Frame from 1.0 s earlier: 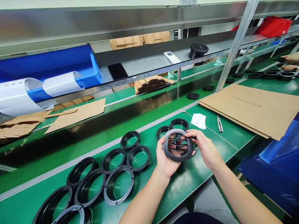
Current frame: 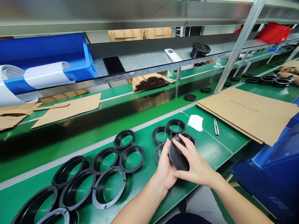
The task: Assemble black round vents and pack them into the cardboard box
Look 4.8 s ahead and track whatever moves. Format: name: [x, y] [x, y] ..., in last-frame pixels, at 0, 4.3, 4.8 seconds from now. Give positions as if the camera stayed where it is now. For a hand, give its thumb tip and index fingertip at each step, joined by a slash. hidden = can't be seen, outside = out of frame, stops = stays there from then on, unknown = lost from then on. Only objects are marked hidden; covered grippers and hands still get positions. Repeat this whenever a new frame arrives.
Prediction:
black round vent cover: [190, 97] [190, 97] [175, 103]
right hand: [174, 173]/[174, 141] [170, 114]/[169, 118] unknown

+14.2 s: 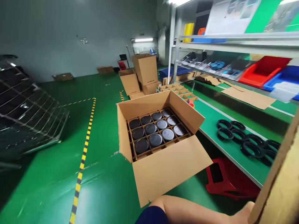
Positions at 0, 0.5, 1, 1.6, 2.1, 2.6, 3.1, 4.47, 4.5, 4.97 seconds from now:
printed cardboard sheet: hidden [190, 111] [146, 104] [162, 113] [164, 122] [159, 127] [153, 130] [172, 114] [173, 113] [176, 101]

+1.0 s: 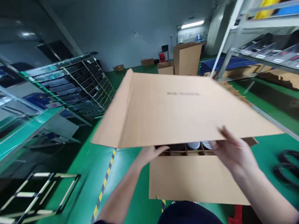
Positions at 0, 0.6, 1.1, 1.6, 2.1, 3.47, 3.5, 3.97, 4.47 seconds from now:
printed cardboard sheet: [180, 109] [196, 121] [195, 129] [187, 131] [180, 132] [209, 125] [212, 124] [220, 109] [202, 125]
left hand: [166, 147]/[165, 142] [156, 159]/[158, 154] [169, 142]/[168, 137] [165, 136]/[162, 130] [159, 132]/[156, 129] [189, 141]/[191, 135] [188, 139]/[191, 133] [194, 114]/[194, 112] [190, 139]/[194, 133]
right hand: [220, 129]/[217, 127] [198, 138]/[196, 140] [193, 147]/[190, 148] [193, 142]/[192, 144] [200, 136]/[203, 130] [225, 140]/[224, 138] [227, 140]/[224, 136] [231, 186]/[226, 183] [253, 188]/[246, 186]

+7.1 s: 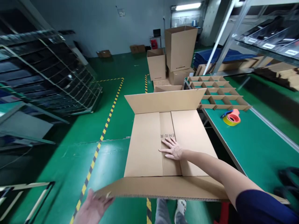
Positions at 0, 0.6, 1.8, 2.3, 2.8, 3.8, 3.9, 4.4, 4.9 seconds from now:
cardboard packing box: [171, 149] [174, 139] [172, 139] [170, 141] [165, 158] [163, 147] [163, 147] [168, 151] [156, 150]
left hand: [97, 196]/[109, 196] [154, 151]/[153, 143] unknown
right hand: [167, 159]/[161, 152] [177, 95]/[180, 95] [188, 113]/[194, 112] [190, 112]/[191, 116] [176, 122]/[176, 117] [125, 128]/[129, 131] [126, 132]/[132, 134] [127, 133]/[124, 130] [151, 125]/[152, 115]

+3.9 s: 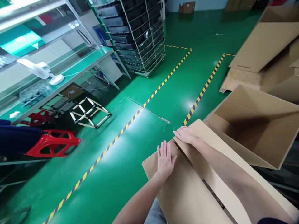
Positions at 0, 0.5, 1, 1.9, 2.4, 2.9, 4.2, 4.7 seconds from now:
cardboard packing box: [206, 180] [211, 193] [188, 166] [212, 185] stops
red and blue tape dispenser: outside outside outside hidden hidden [186, 152] [192, 168] [193, 170]
left hand: [175, 155]/[171, 144] [193, 169]/[198, 163] [214, 170]/[215, 163] [212, 173]/[217, 163] [212, 177]/[214, 167] unknown
right hand: [173, 130]/[177, 135] [174, 132]/[172, 125] [225, 168]/[236, 152] unknown

